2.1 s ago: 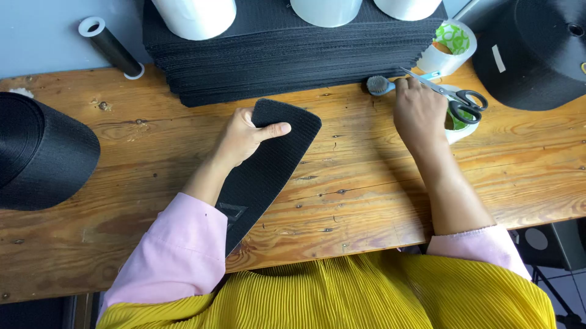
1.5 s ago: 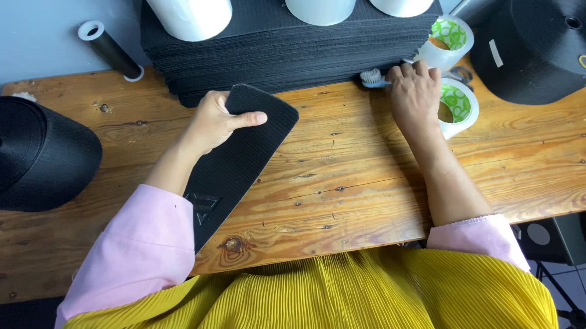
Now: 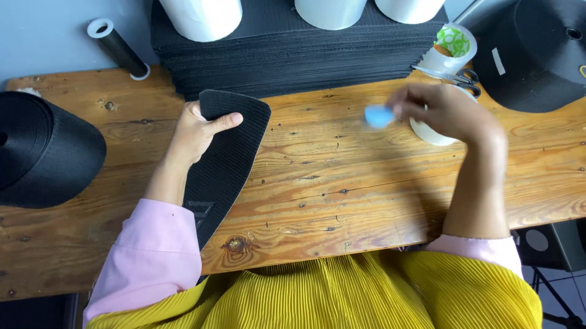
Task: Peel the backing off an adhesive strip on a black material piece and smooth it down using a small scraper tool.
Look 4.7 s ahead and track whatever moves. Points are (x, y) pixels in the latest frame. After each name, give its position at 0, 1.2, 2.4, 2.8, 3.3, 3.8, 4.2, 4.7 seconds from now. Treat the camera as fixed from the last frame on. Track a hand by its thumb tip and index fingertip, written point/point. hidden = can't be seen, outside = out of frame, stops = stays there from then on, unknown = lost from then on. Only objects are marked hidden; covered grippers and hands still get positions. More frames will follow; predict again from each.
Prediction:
black logo plate with white printed backing: (220, 174) (214, 171) (238, 190) (248, 191) (251, 196) (252, 196) (251, 196) (261, 185)
light blue brush: (385, 114) (298, 182) (365, 106) stops
left hand: (241, 118)/(238, 104) (230, 110)/(226, 95) (291, 141)/(287, 133) (304, 143)/(298, 141) (299, 150)/(295, 145) (303, 152)/(297, 144) (304, 152)/(300, 140) (297, 156)/(288, 148)
right hand: (394, 108)/(391, 107) (309, 171)/(301, 176) (298, 141)/(298, 128) (307, 128)/(313, 128) (312, 137)/(316, 138) (308, 133)/(302, 114) (307, 142)/(307, 128) (323, 123)/(332, 122)

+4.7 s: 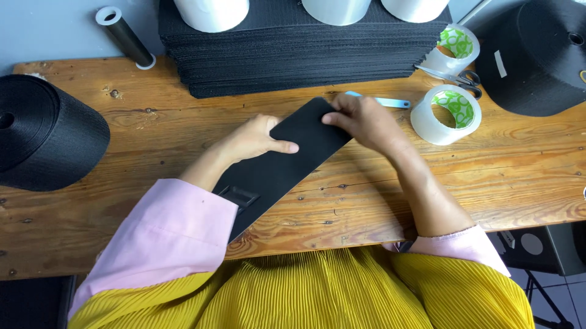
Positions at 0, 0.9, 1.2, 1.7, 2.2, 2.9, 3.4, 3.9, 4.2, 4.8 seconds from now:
black logo plate with white printed backing: (261, 178) (282, 138) (282, 126) (283, 139) (283, 140) (275, 146) (274, 147) (276, 149) stops
left hand: (298, 151)/(289, 143) (209, 173)/(201, 169) (168, 162)/(168, 154) (163, 144)/(157, 139) (157, 144)/(145, 138) (154, 142)/(152, 132) (161, 145)/(160, 134) (165, 156)/(162, 139) (163, 154)/(153, 143) (157, 147)/(156, 140)
right hand: (325, 119)/(334, 118) (394, 74)/(407, 83) (409, 72)/(438, 86) (415, 129)/(417, 129) (407, 133)/(411, 134) (392, 136)/(396, 136) (387, 135)/(393, 136) (388, 136)/(394, 135) (389, 138)/(395, 137) (388, 139)/(386, 133)

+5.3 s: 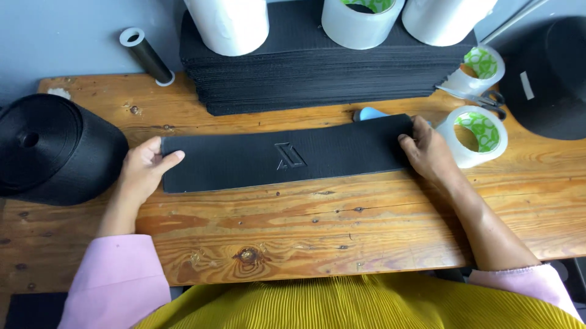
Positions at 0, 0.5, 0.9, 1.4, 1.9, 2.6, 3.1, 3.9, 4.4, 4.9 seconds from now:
black logo plate with white printed backing: (288, 156) (287, 158) (284, 154) (287, 159) (286, 151) (274, 138) (211, 193) stops
plain black fabric strip: hidden hidden hidden hidden (277, 139) (281, 162) (283, 162) (287, 167) (289, 169) (288, 161)
left hand: (183, 153)/(182, 147) (176, 157)/(177, 154) (168, 150)/(166, 144) (164, 160)/(166, 156) (153, 154)/(153, 147) (168, 174)/(157, 132) (168, 170)/(160, 134) (172, 175)/(168, 141) (171, 175)/(166, 154) (149, 169)/(142, 153)
right hand: (399, 138)/(405, 131) (394, 136)/(402, 127) (398, 135)/(407, 134) (403, 141)/(405, 134) (417, 142)/(416, 132) (396, 161)/(393, 133) (398, 163)/(399, 122) (398, 149)/(398, 127) (401, 148)/(406, 134) (416, 140)/(426, 136)

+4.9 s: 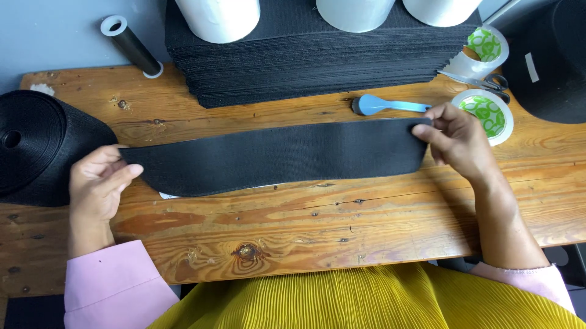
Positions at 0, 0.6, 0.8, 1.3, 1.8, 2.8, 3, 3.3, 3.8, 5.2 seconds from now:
plain black fabric strip: (284, 155) (286, 156) (283, 150) (281, 153) (284, 156) (268, 161) stops
left hand: (139, 170)/(131, 153) (125, 165)/(112, 161) (132, 146)/(119, 130) (161, 159)/(162, 148) (218, 165)/(205, 130) (338, 183)/(343, 144) (344, 182)/(345, 144) (347, 182)/(346, 144) (343, 183)/(346, 142) (348, 180)/(350, 146)
right hand: (417, 129)/(428, 125) (447, 135)/(452, 128) (417, 119)/(433, 105) (389, 142)/(389, 122) (386, 147)/(384, 124) (382, 143)/(387, 129) (385, 138)/(388, 125) (391, 137)/(390, 126) (384, 148)/(384, 129) (392, 133)/(387, 107)

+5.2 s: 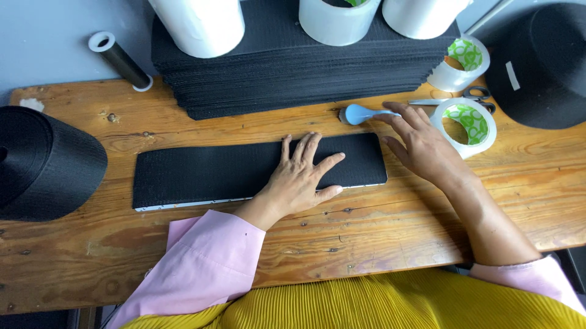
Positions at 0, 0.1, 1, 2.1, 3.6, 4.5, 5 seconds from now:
light blue brush: (366, 113) (364, 113) (359, 144) (370, 112) (374, 141) (372, 158) (375, 135)
right hand: (380, 142)/(375, 117) (387, 137)/(378, 110) (361, 139)/(364, 137) (393, 119)/(387, 108) (398, 103)/(386, 120) (390, 122)/(385, 136) (402, 104)/(389, 116)

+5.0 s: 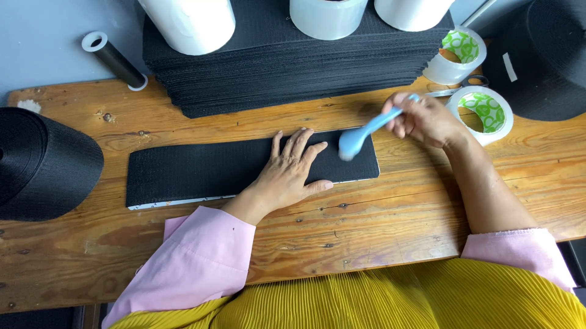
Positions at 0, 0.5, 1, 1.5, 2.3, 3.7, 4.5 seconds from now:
light blue brush: (369, 129) (381, 100) (377, 130) (369, 155) (369, 163) (347, 118) (382, 118)
left hand: (330, 186)/(323, 147) (330, 185)/(323, 147) (330, 185)/(323, 147) (331, 185)/(324, 146) (324, 185)/(323, 140) (331, 192)/(318, 119) (330, 189)/(321, 126)
right hand: (395, 97)/(382, 110) (420, 72)/(405, 83) (398, 94)/(388, 108) (378, 116)/(374, 133) (376, 125)/(370, 142) (377, 98)/(362, 105) (409, 78)/(395, 96)

